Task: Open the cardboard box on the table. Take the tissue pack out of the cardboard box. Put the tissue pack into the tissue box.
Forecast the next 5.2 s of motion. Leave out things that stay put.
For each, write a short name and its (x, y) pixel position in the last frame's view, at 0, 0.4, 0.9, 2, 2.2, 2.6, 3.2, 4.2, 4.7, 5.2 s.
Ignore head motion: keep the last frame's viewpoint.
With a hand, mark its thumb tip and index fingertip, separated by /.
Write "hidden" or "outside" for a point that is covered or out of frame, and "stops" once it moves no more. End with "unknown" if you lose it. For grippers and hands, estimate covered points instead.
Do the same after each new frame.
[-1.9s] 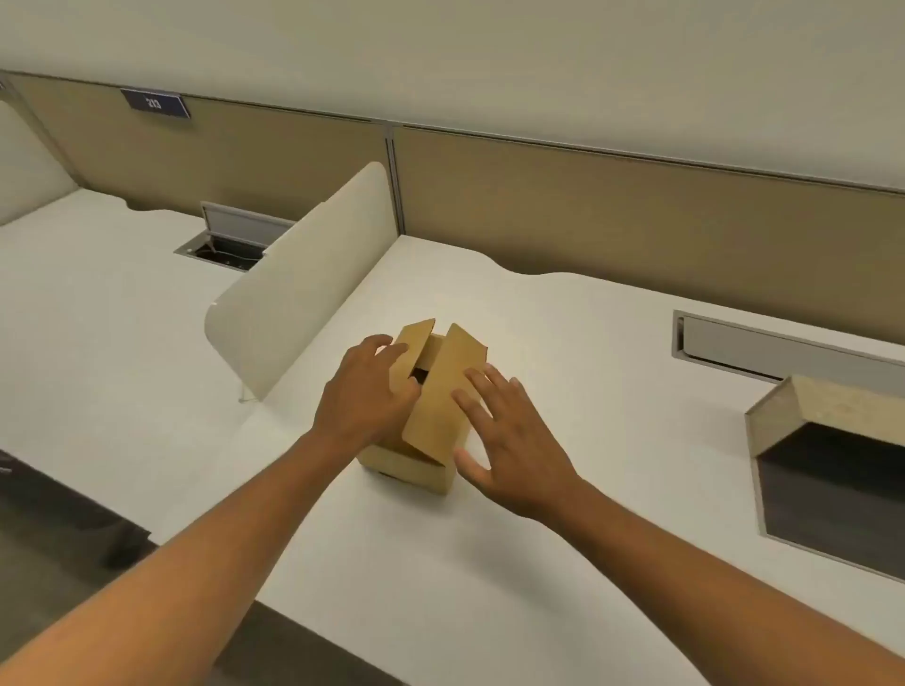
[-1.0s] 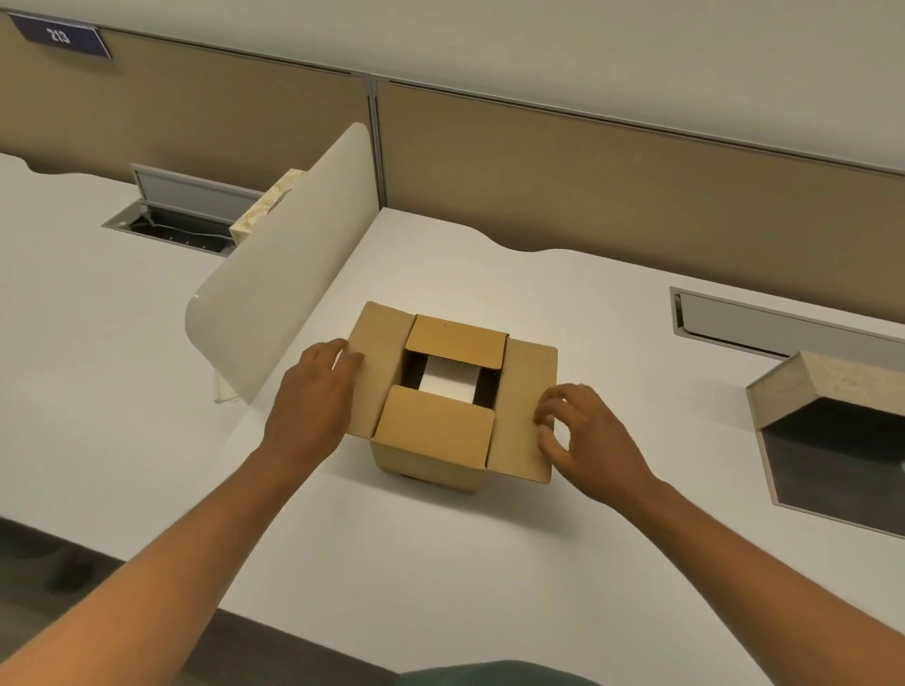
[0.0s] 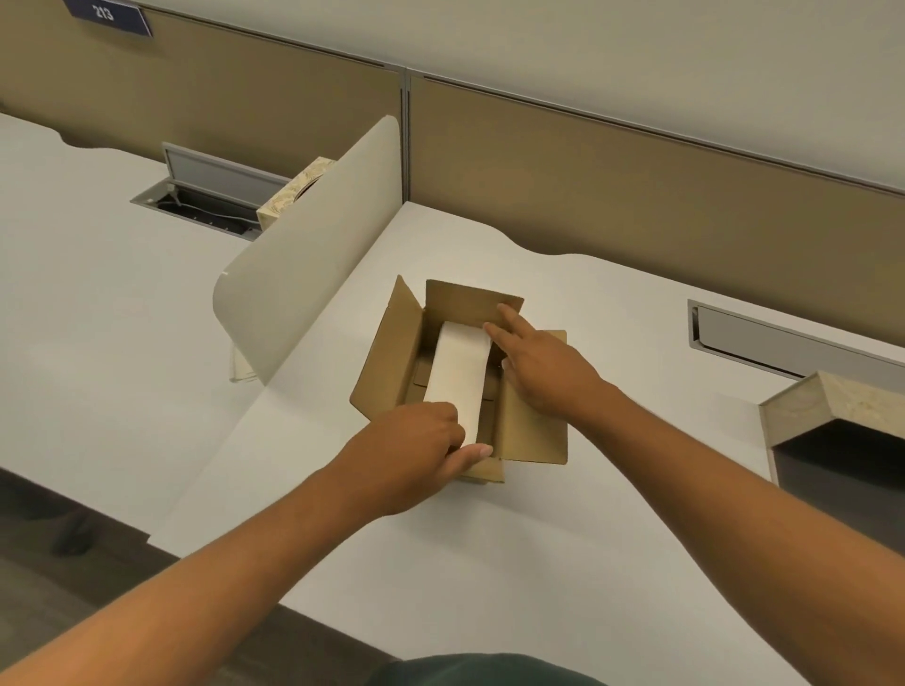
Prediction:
white tissue pack: (457, 380) (457, 380) (450, 386) (447, 379) (459, 355) (659, 337) outside outside outside outside
left hand: (483, 439)/(435, 463) (466, 496)/(481, 454) (463, 509)/(477, 453) (471, 509)/(481, 455) (480, 466)/(480, 408) (591, 378)/(525, 336) (841, 406)/(792, 403) (849, 609)/(819, 500) (836, 626)/(823, 547) (870, 516)/(827, 496)
right hand: (505, 356)/(486, 321) (506, 355)/(491, 319) (454, 369)/(474, 369) (438, 364)/(455, 368) (450, 332)/(476, 342) (638, 303)/(657, 322) outside outside outside outside

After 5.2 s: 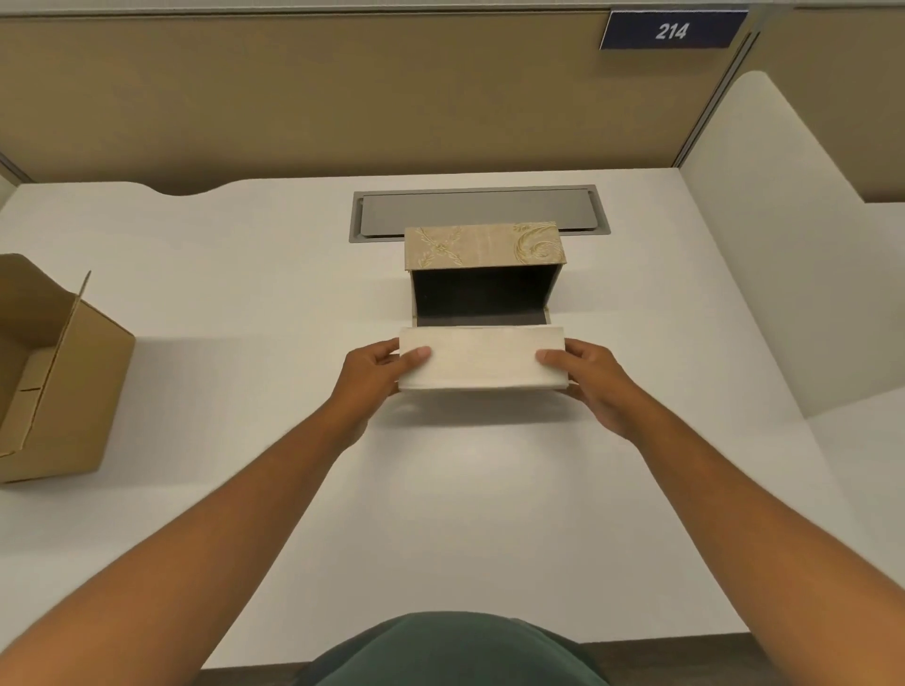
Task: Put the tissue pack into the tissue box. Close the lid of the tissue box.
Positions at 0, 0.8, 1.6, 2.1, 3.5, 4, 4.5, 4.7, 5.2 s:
white tissue pack: (482, 358) (488, 317) (493, 313) (484, 311) (484, 311) (484, 311) (484, 311) (484, 311) (478, 274)
beige patterned tissue box: (482, 274) (482, 274) (482, 274) (481, 273) (485, 306) (487, 318) (487, 326) (487, 327) (482, 298)
left hand: (426, 354)/(420, 347) (428, 311)/(424, 333) (472, 350)/(462, 312) (479, 374)/(498, 326) (464, 366)/(457, 256) (446, 355)/(449, 302) (437, 378)/(455, 335) (457, 389)/(455, 337) (486, 337)/(464, 286)
right hand: (539, 356)/(534, 346) (543, 315)/(543, 318) (573, 288)/(590, 265) (476, 279)/(478, 224) (514, 363)/(516, 250) (522, 366)/(518, 302) (533, 369)/(520, 330) (513, 377)/(518, 330) (489, 332)/(510, 284)

